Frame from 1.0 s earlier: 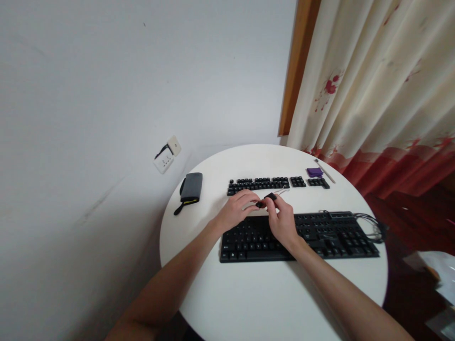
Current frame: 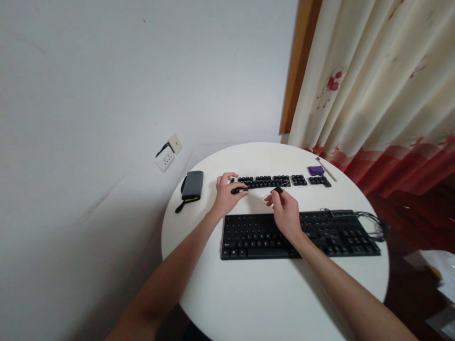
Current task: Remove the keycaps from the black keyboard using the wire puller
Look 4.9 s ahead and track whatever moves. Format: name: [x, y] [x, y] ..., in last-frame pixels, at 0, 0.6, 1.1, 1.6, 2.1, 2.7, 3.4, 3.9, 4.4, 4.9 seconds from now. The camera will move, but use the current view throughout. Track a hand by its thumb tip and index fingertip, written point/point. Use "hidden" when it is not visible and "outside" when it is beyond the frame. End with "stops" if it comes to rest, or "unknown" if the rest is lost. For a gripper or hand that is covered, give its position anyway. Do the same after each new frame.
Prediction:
wire keycap puller with black handle: [277, 190] [279, 190] [279, 190] [278, 191] [277, 191] [258, 207] [252, 228] [251, 220] [254, 212] [271, 195]
left hand: [247, 192]/[247, 188] [244, 201]/[242, 191] [243, 196]/[238, 181] [243, 194]/[237, 179] [242, 194]/[236, 179] [245, 194]/[247, 188] [243, 245]/[247, 232] [251, 245]/[250, 231] [251, 232]/[250, 227] [261, 210]/[263, 205]
right hand: [273, 192]/[268, 200] [275, 190]/[270, 200] [274, 191]/[268, 200] [274, 192]/[268, 200] [273, 192]/[268, 201] [256, 210]/[261, 221] [252, 235]/[261, 240] [249, 223]/[253, 235] [252, 214]/[253, 226] [267, 196]/[265, 204]

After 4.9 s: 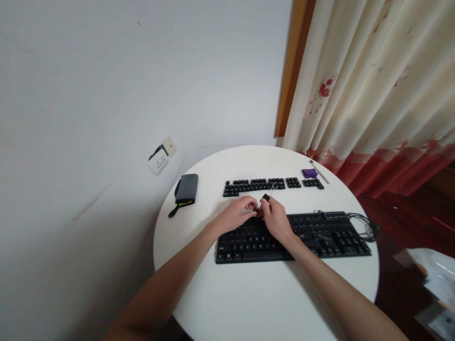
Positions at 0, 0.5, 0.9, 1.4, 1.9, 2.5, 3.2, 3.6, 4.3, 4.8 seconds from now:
wire keycap puller with black handle: [266, 198] [267, 197] [269, 196] [269, 196] [268, 196] [268, 196] [268, 196] [268, 195] [261, 202] [253, 218]
black keycap: [257, 210] [259, 210] [259, 209] [243, 197] [242, 195] stops
left hand: [256, 213]/[258, 209] [258, 212]/[264, 210] [259, 212]/[260, 208] [244, 200]/[245, 197] [242, 198]/[238, 183] [240, 196]/[236, 182] [235, 196]/[231, 183] [235, 196]/[231, 182] [247, 206]/[248, 209] [246, 242]/[248, 234]
right hand: [262, 200]/[260, 207] [264, 199]/[262, 208] [266, 197]/[263, 209] [265, 196]/[261, 207] [265, 197]/[261, 207] [265, 197]/[261, 207] [265, 196]/[261, 206] [265, 196]/[261, 206] [258, 205]/[259, 213] [253, 223]/[260, 233]

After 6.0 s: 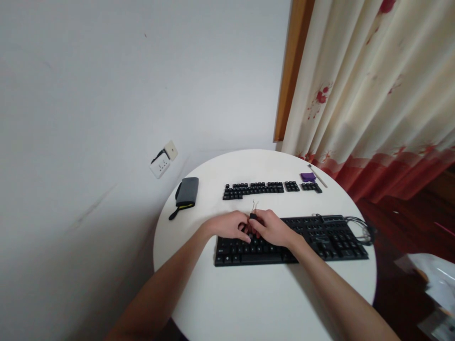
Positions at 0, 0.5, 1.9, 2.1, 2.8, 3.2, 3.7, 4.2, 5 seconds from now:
wire keycap puller with black handle: [252, 217] [265, 200] [277, 194] [278, 193] [278, 193] [278, 194] [277, 193] [277, 193] [265, 201]
black keycap: hidden [256, 211] [247, 196] [249, 196] [246, 196] stops
left hand: [250, 244]/[246, 236] [256, 215]/[258, 209] [248, 199]/[247, 196] [251, 200]/[249, 198] [248, 201]/[246, 187] [246, 199]/[244, 185] [245, 200]/[243, 185] [240, 200]/[238, 185] [247, 210]/[248, 208]
right hand: [251, 221]/[251, 228] [261, 202]/[260, 206] [274, 191]/[272, 199] [275, 191]/[273, 199] [275, 192]/[273, 199] [274, 192]/[271, 199] [273, 193]/[271, 199] [273, 193]/[271, 200] [261, 203]/[262, 211]

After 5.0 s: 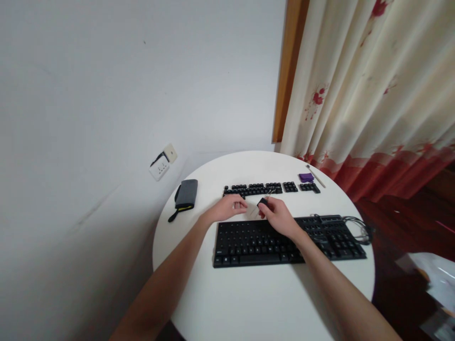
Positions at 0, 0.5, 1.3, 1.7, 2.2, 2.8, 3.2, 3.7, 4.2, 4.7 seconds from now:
wire keycap puller with black handle: [263, 202] [254, 223] [255, 226] [255, 226] [255, 227] [255, 230] [254, 227] [254, 223] [258, 211] [265, 199]
left hand: [246, 211]/[247, 209] [250, 247]/[251, 239] [253, 250]/[251, 242] [254, 250]/[254, 242] [254, 250]/[253, 240] [254, 249]/[249, 238] [254, 248]/[252, 239] [253, 245]/[250, 240] [257, 230]/[253, 224] [259, 213]/[260, 210]
right hand: [259, 204]/[261, 212] [255, 228]/[256, 235] [255, 233]/[256, 240] [254, 231]/[255, 241] [254, 232]/[259, 242] [255, 239]/[260, 244] [255, 237]/[263, 245] [254, 231]/[262, 243] [255, 216]/[256, 225] [262, 201]/[261, 210]

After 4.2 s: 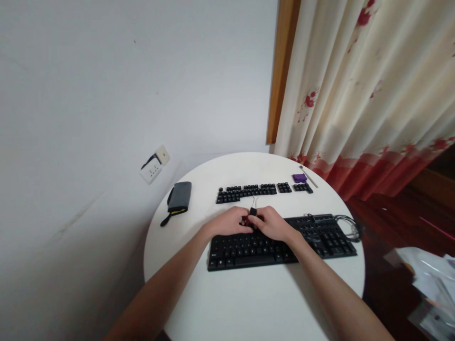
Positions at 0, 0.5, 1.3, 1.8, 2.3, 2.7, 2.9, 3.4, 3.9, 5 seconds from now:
wire keycap puller with black handle: [253, 212] [260, 201] [262, 199] [262, 197] [272, 194] stops
black keycap: hidden [253, 211] [253, 208] [256, 213] [243, 202] [244, 203] [244, 200] stops
left hand: [252, 231]/[248, 226] [253, 215]/[255, 211] [253, 212]/[257, 207] [255, 214]/[258, 210] [245, 207]/[244, 204] [244, 207]/[244, 196] [244, 204]/[244, 191] [245, 202]/[243, 187] [245, 201]/[242, 188] [247, 203]/[247, 201]
right hand: [250, 217]/[251, 226] [256, 202]/[256, 211] [258, 199]/[254, 206] [259, 199]/[256, 208] [267, 193]/[261, 200] stops

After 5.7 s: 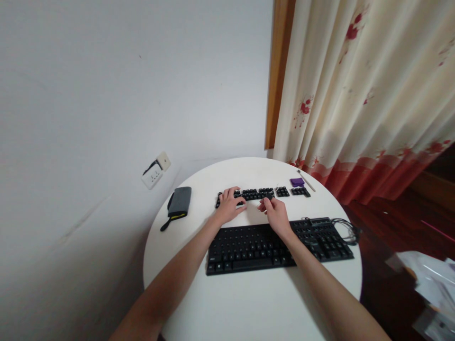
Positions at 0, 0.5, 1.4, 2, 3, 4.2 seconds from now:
wire keycap puller with black handle: [269, 198] [273, 195] [271, 197] [251, 223] [249, 235] [256, 207]
left hand: [245, 207]/[245, 205] [241, 205]/[242, 198] [256, 254]/[255, 247] [243, 251]/[246, 243] [248, 257]/[246, 247] [251, 225]/[253, 219]
right hand: [265, 197]/[260, 206] [269, 194]/[264, 201] [266, 198]/[264, 201] [250, 227]/[253, 233] [250, 241]/[247, 244] [252, 209]/[252, 213]

